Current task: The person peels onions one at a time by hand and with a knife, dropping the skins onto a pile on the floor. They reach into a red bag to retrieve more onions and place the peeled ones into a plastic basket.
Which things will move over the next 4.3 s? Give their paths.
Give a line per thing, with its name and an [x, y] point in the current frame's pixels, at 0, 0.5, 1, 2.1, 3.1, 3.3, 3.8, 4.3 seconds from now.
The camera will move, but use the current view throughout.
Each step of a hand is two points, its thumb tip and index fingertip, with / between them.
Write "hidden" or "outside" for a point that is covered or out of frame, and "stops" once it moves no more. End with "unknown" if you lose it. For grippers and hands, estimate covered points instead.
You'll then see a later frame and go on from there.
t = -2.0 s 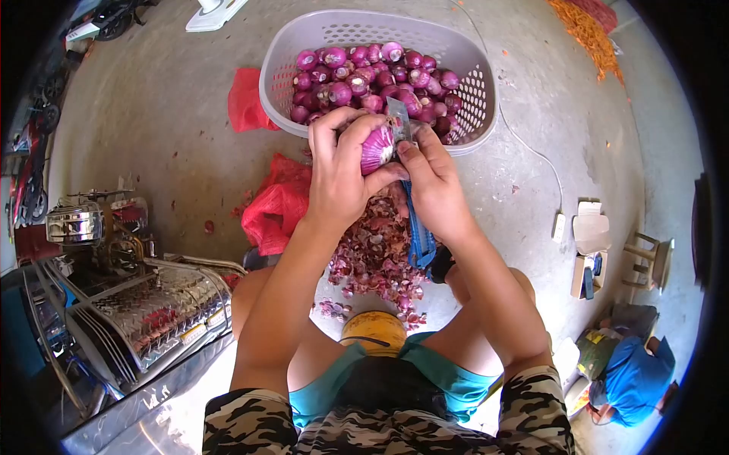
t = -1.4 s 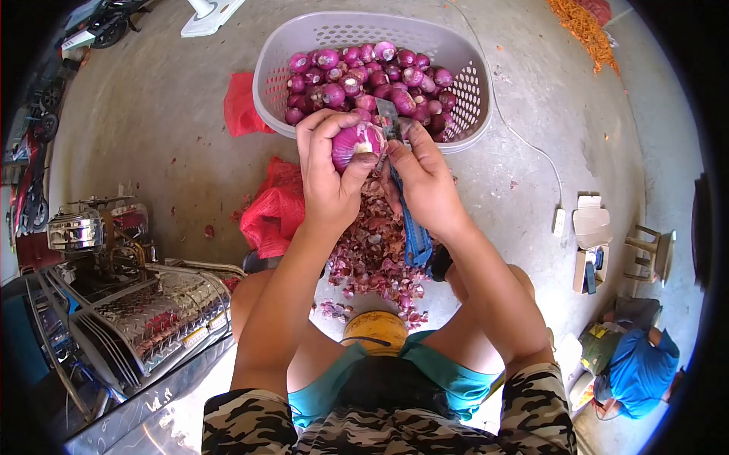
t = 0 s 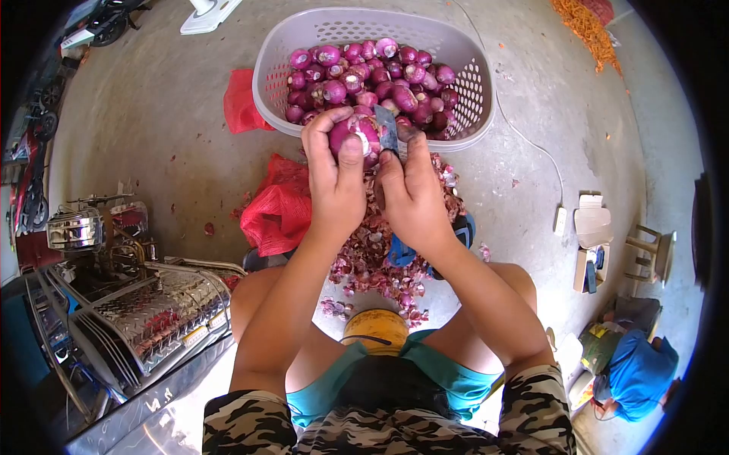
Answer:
shiny purple onion: [354, 139] [349, 158] [357, 166] [346, 166] [340, 160] [336, 155] [353, 155] [350, 154]
knife with blue handle: [393, 165] [400, 159] [409, 161] [402, 170] [386, 200] [392, 190] [400, 163] [397, 168]
left hand: [346, 136]/[344, 115] [332, 117]/[354, 128] [351, 128]/[363, 137] [335, 127]/[357, 133] [328, 128]/[351, 133] [320, 124]/[342, 128] [330, 121]/[355, 125] [326, 122]/[350, 126]
right hand: [381, 159]/[397, 132] [389, 166]/[405, 163] [375, 170]/[410, 165] [378, 185]/[410, 172] [365, 216]/[390, 199] [370, 218]/[388, 189] [370, 173]/[390, 161] [366, 175]/[392, 173]

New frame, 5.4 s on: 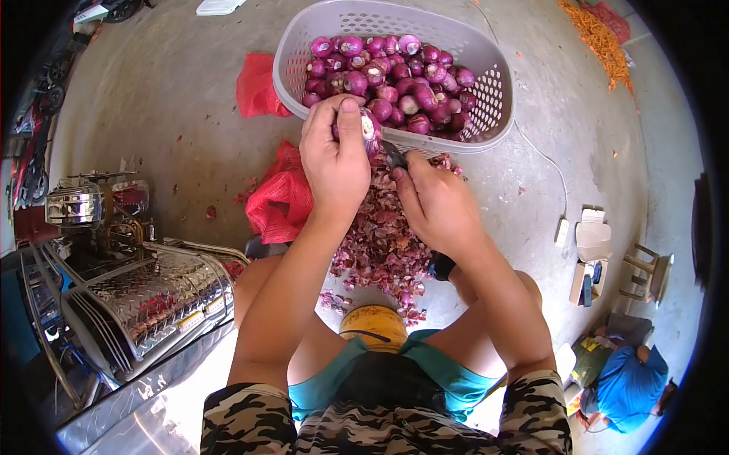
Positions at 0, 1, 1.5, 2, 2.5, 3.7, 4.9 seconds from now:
shiny purple onion: [364, 133] [355, 139] [349, 135] [368, 142] [360, 136] [342, 123] [478, 99]
knife with blue handle: [402, 167] [381, 171] [403, 167] [404, 163] [394, 169] [421, 176] [426, 172]
left hand: [347, 103]/[355, 106] [330, 124]/[361, 119] [305, 111]/[351, 110] [325, 111]/[371, 108] [311, 112]/[355, 110] [320, 98]/[360, 101] [319, 121]/[331, 123]
right hand: [400, 178]/[412, 176] [377, 189]/[382, 162] [390, 178]/[396, 161] [376, 164]/[382, 155] [370, 172]/[369, 183] [417, 190]/[430, 172] [428, 192]/[428, 169]

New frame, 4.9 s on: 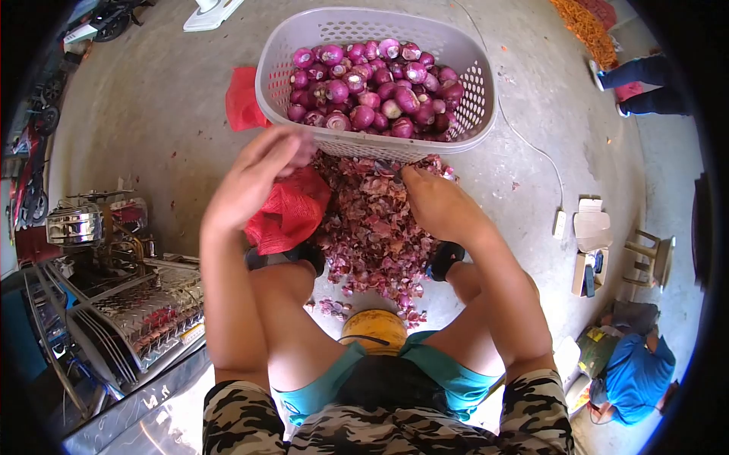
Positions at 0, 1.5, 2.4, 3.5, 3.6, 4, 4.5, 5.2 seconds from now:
reddish onion with papery skin: hidden hidden hidden [366, 162] [367, 163] [363, 142] [350, 136] [374, 150]
knife with blue handle: [408, 175] [406, 194] [404, 192] [407, 156] [403, 161] [391, 162] [421, 168] [405, 152]
red mesh bag: [287, 212] [294, 198] [287, 204] stops
left hand: [292, 136]/[307, 136] [296, 201]/[291, 198] [279, 241]/[277, 237] [344, 133]/[375, 124] [346, 137]/[374, 126] [333, 128]/[363, 116] [320, 112]/[343, 117] [343, 128]/[379, 130]
right hand: [411, 195]/[409, 172] [423, 209]/[419, 197] [416, 214]/[418, 194] [379, 167]/[398, 159] [378, 167]/[395, 169] [375, 166]/[383, 187] [401, 191]/[421, 165] [381, 161]/[416, 158]

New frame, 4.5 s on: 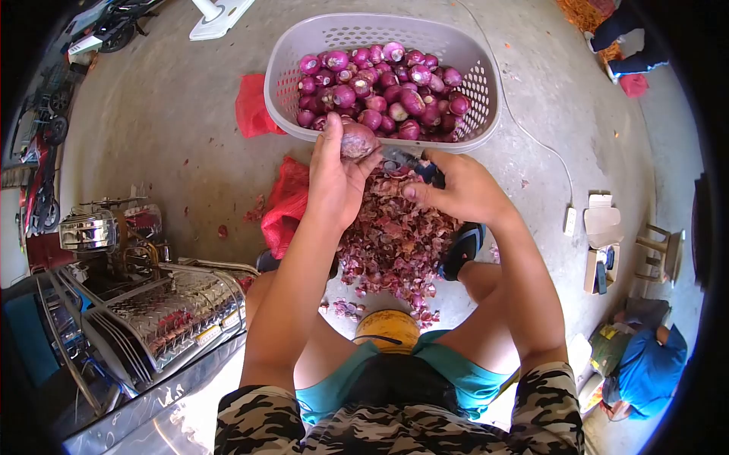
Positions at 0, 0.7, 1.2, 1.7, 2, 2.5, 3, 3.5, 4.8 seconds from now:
reddish onion with papery skin: [357, 141] [380, 153] [372, 149] [372, 142] [367, 130] [373, 129] [373, 132] [371, 126] [388, 138]
knife with blue handle: [426, 169] [410, 154] [399, 156] [396, 152] [430, 153] [430, 144] [428, 146] [414, 151] [430, 145]
left hand: [327, 119]/[349, 122] [349, 133]/[384, 134] [348, 144]/[377, 131] [342, 133]/[369, 118] [338, 119]/[352, 104] [383, 137]/[369, 105] [388, 152]/[375, 114] [390, 140]/[363, 109] [377, 125]/[388, 106]
right hand: [407, 192]/[426, 167] [387, 164]/[421, 160] [382, 158]/[408, 170] [398, 149]/[397, 167] [422, 159]/[432, 159] [423, 150]/[432, 146] [434, 159]/[443, 160] [417, 165]/[427, 166] [422, 149]/[436, 164]

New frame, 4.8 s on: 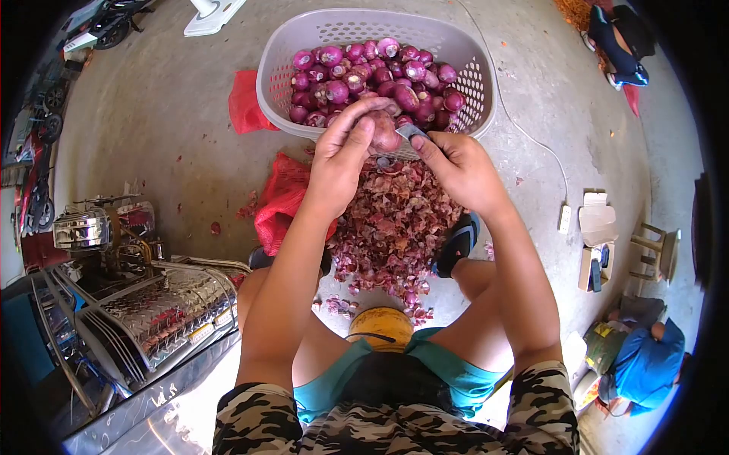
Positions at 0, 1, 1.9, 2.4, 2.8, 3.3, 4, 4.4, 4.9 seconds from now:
knife with blue handle: [424, 140] [421, 146] [419, 149] [423, 134] [420, 134] [419, 135] [428, 140] [423, 143] [404, 170]
left hand: [369, 119]/[381, 100] [363, 124]/[379, 101] [383, 134]/[388, 107] [378, 136]/[382, 105] [382, 140]/[388, 108] [384, 140]/[389, 108] [385, 145]/[385, 109] [385, 141]/[382, 108] [348, 113]/[361, 100]
right hand: [415, 143]/[429, 159] [408, 157]/[418, 150] [395, 155]/[413, 159] [422, 134]/[423, 127] [418, 138]/[420, 130] [414, 144]/[418, 145] [403, 153]/[422, 145] [399, 148]/[424, 148] [388, 178]/[412, 169]

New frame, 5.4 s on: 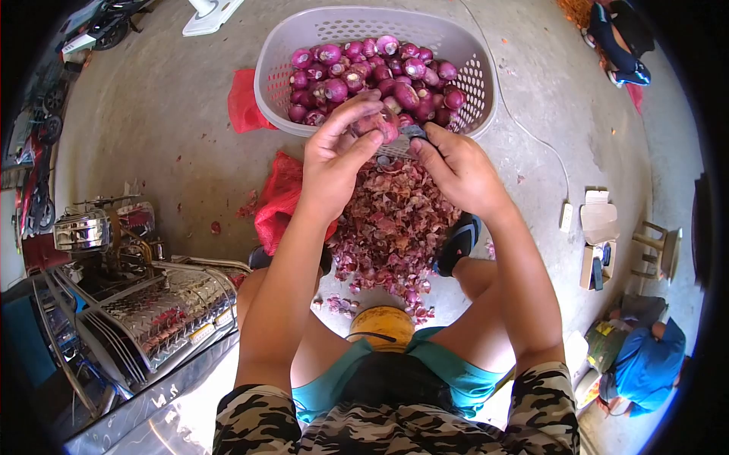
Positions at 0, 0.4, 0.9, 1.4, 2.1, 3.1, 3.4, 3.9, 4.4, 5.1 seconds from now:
reddish onion with papery skin: [377, 126] [388, 138] [388, 141] [380, 131] [383, 132] [390, 140] [388, 130] [371, 129] [378, 134] [366, 136]
knife with blue handle: [423, 138] [424, 140] [421, 163] [421, 135] [421, 130] [443, 141] [454, 136] [429, 137] [406, 146] [392, 154]
left hand: [378, 136]/[375, 103] [391, 142]/[396, 117] [384, 136]/[391, 116] [375, 131]/[376, 106] [404, 151]/[381, 121] [402, 154]/[387, 104] [380, 136]/[380, 101] [366, 133]/[353, 114] [363, 133]/[350, 139] [349, 120]/[348, 125]
right hand: [417, 147]/[421, 131] [415, 146]/[426, 146] [400, 171]/[412, 161] [419, 146]/[427, 143] [414, 135]/[425, 144] [417, 132]/[414, 120] [428, 124]/[427, 111] [414, 144]/[431, 115] [400, 159]/[414, 145] [392, 170]/[399, 154]

